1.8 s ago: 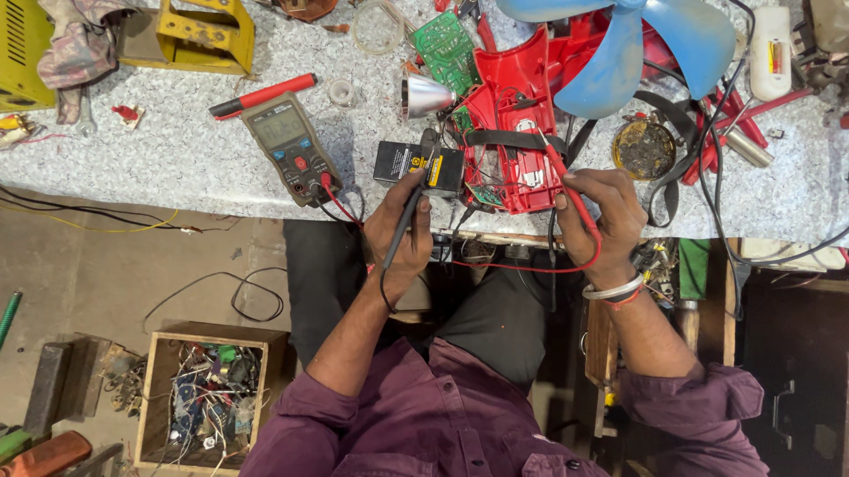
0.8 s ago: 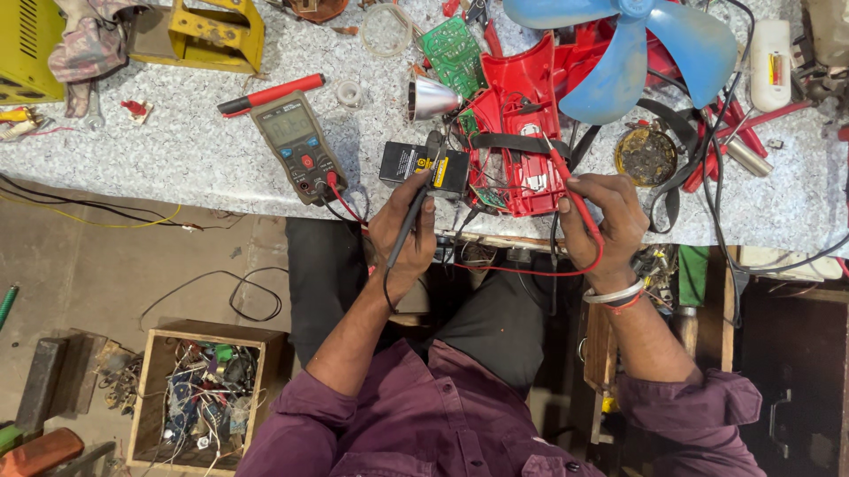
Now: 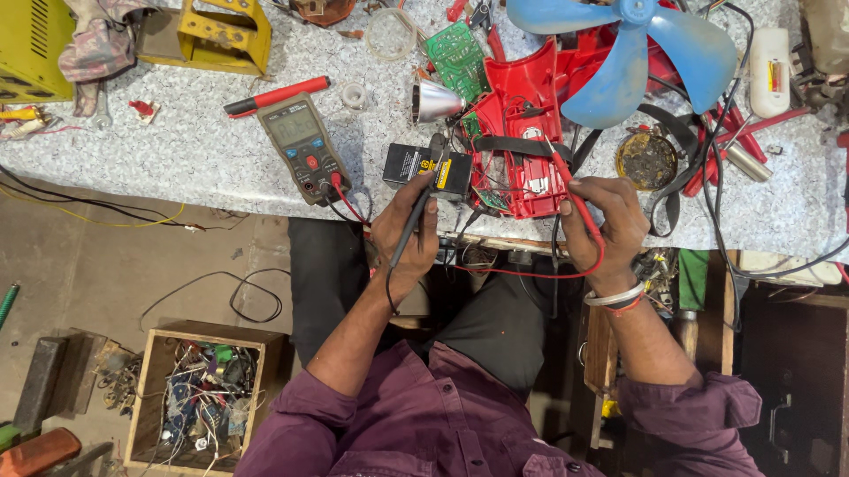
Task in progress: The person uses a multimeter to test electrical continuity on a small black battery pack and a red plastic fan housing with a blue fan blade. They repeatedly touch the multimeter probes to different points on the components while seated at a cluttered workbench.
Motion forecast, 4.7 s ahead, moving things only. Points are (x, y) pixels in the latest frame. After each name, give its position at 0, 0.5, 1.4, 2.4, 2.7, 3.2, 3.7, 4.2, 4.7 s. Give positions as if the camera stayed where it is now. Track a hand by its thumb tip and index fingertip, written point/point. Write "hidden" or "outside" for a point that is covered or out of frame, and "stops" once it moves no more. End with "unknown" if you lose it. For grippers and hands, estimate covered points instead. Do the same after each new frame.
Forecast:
black multimeter probe: (411, 224) (410, 227) (489, 296) (292, 142) (268, 137) (258, 183) (254, 190) (230, 192) (202, 178)
red multimeter probe: (576, 195) (578, 195) (609, 283) (503, 150) (478, 147) (464, 186) (453, 181) (432, 179) (409, 169)
left hand: (436, 190)/(427, 163) (436, 196)/(427, 170) (528, 256)/(500, 223) (312, 145)/(302, 120) (289, 135)/(279, 114) (284, 164)/(274, 138) (280, 167)/(270, 143) (263, 158)/(251, 129) (231, 152)/(214, 117)
right hand: (564, 197)/(576, 184) (566, 199)/(579, 186) (591, 270)/(602, 255) (484, 157)/(493, 125) (456, 146)/(463, 116) (441, 175)/(448, 151) (435, 178)/(442, 153) (415, 171)/(419, 143) (391, 153)/(395, 132)

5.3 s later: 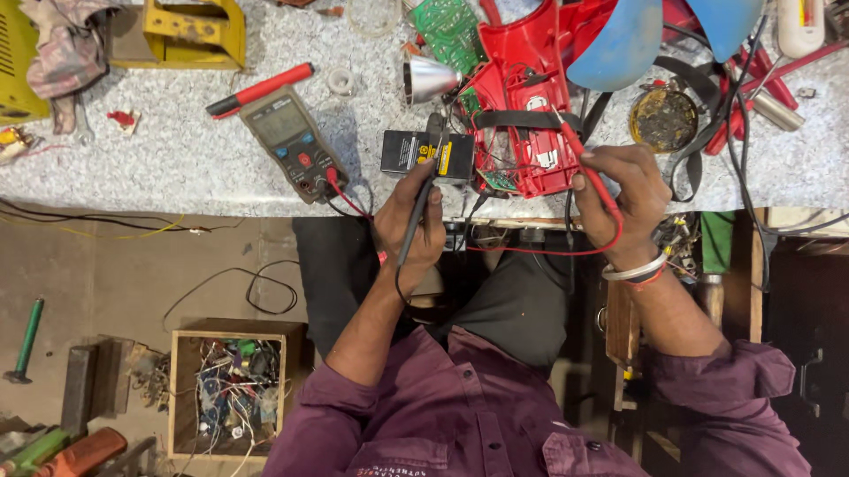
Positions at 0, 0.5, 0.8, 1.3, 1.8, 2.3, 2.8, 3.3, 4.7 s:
black multimeter probe: (415, 217) (407, 222) (406, 232) (389, 248) (390, 239) (386, 245) (392, 278) (385, 294) (391, 266)
red multimeter probe: (590, 170) (580, 174) (578, 185) (567, 191) (566, 185) (572, 209) (545, 244) (532, 265) (533, 254)
left hand: (435, 188)/(424, 163) (427, 190)/(414, 165) (426, 202)/(414, 178) (418, 231)/(419, 205) (416, 221)/(414, 195) (415, 222)/(411, 195) (418, 255)/(412, 220) (408, 277)/(402, 245) (406, 264)/(398, 236)
right hand: (577, 170)/(590, 158) (567, 173)/(580, 161) (563, 182)/(577, 171) (552, 192)/(567, 180) (552, 187)/(567, 175) (551, 193)/(562, 180) (530, 234)/(535, 221) (520, 259)/(524, 246) (517, 248)/(523, 236)

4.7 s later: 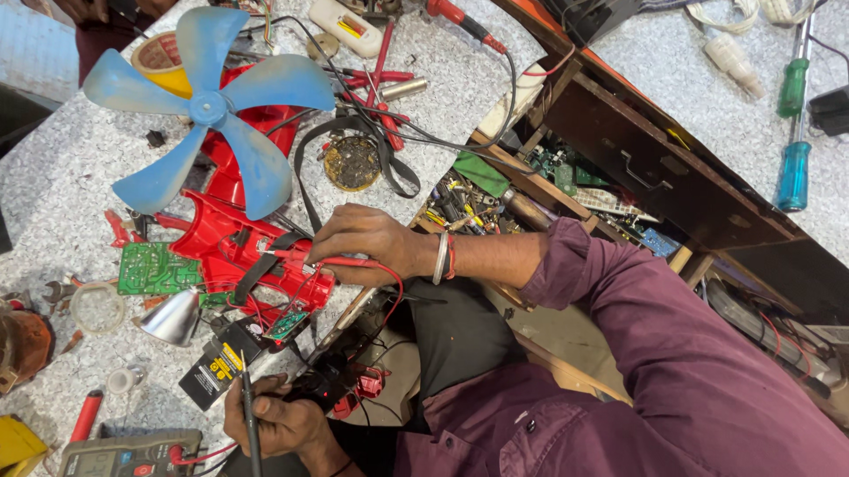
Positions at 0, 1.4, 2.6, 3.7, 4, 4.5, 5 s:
black multimeter probe: (251, 419) (229, 454) outside outside outside outside outside
red multimeter probe: (345, 261) (322, 270) (317, 279) (240, 318) (209, 329) (204, 360) (234, 326)
left hand: (255, 403)/(236, 382) (227, 415)/(201, 388) (192, 434)/(168, 408) (185, 451)/(154, 447) outside/(111, 474) (158, 476)/(127, 472) (169, 462)/(137, 457)
right hand: (327, 273)/(312, 259) (313, 278)/(294, 265) (298, 285)/(282, 274) (226, 332)/(229, 309) (198, 345)/(202, 318) (185, 376)/(189, 346) (215, 337)/(219, 317)

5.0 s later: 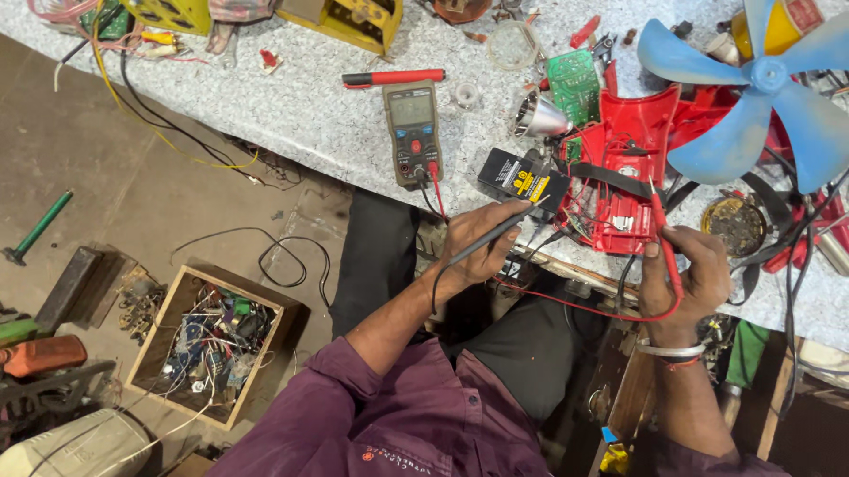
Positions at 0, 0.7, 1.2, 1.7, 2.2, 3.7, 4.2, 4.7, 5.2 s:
red multimeter probe: (667, 246) (655, 249) (654, 249) (653, 253) (651, 257) (653, 255) (642, 243) (652, 244) (655, 243)
left hand: (521, 225)/(524, 200) (527, 224)/(531, 196) (526, 223)/(530, 196) (530, 226)/(533, 198) (528, 228)/(531, 201) (529, 219)/(535, 197) (502, 222)/(506, 199) (513, 213)/(519, 188) (530, 207)/(536, 180)
right hand: (648, 231)/(669, 230) (639, 238)/(658, 235) (640, 239)/(658, 232) (638, 244)/(656, 235) (637, 246)/(652, 239) (639, 240)/(655, 232) (627, 230)/(642, 227) (637, 229)/(655, 226) (643, 234)/(658, 223)

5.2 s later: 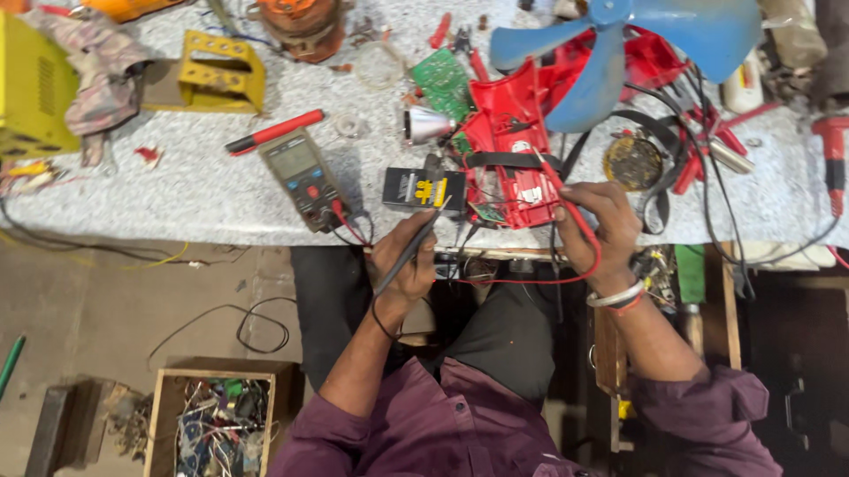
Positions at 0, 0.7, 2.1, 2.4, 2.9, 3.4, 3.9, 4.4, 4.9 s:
black multimeter probe: (406, 256) (421, 244) (408, 213) (394, 217) (446, 283) (407, 287) (381, 305) (275, 360) (296, 308)
red multimeter probe: (572, 209) (581, 201) (575, 165) (579, 170) (479, 248) (439, 262) (421, 276) (322, 323) (354, 267)
left hand: (438, 221)/(435, 194) (449, 209)/(447, 184) (434, 188)/(429, 164) (423, 192)/(418, 161) (472, 242)/(491, 241) (428, 251)/(446, 244) (411, 262)/(437, 256) (302, 303)/(343, 285) (313, 249)/(364, 221)
right hand: (559, 204)/(567, 191) (567, 200)/(578, 185) (560, 166)/(574, 154) (565, 172)/(587, 160) (529, 298)/(515, 278) (744, 276)/(728, 300) outside (575, 205)/(571, 189) (425, 301)/(410, 280)

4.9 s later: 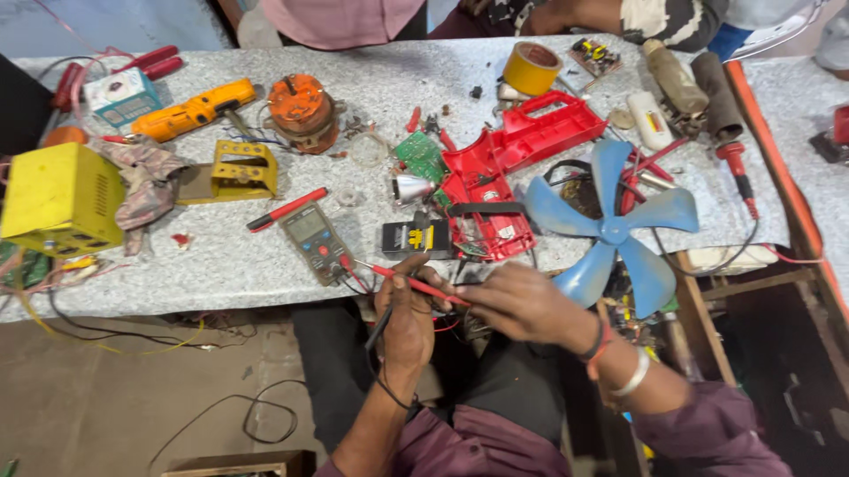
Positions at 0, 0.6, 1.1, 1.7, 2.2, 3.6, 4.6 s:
black multimeter probe: (382, 319) (533, 271) (560, 274) (470, 258) (466, 220) (457, 204) (478, 228)
red multimeter probe: (419, 285) (582, 236) (598, 248) (589, 206) (592, 185) (570, 176) (563, 181)
left hand: (394, 268)/(425, 246) (567, 227)/(588, 227) (595, 239)/(595, 231) (491, 216)/(485, 213) (482, 199)/(456, 177) (485, 185)/(478, 179) (488, 200)/(482, 195)
right hand: (476, 312)/(463, 293) (647, 256)/(622, 247) (597, 255)/(599, 244) (575, 206)/(565, 185) (587, 181)/(567, 169) (564, 175)/(562, 176) (563, 182)/(563, 179)

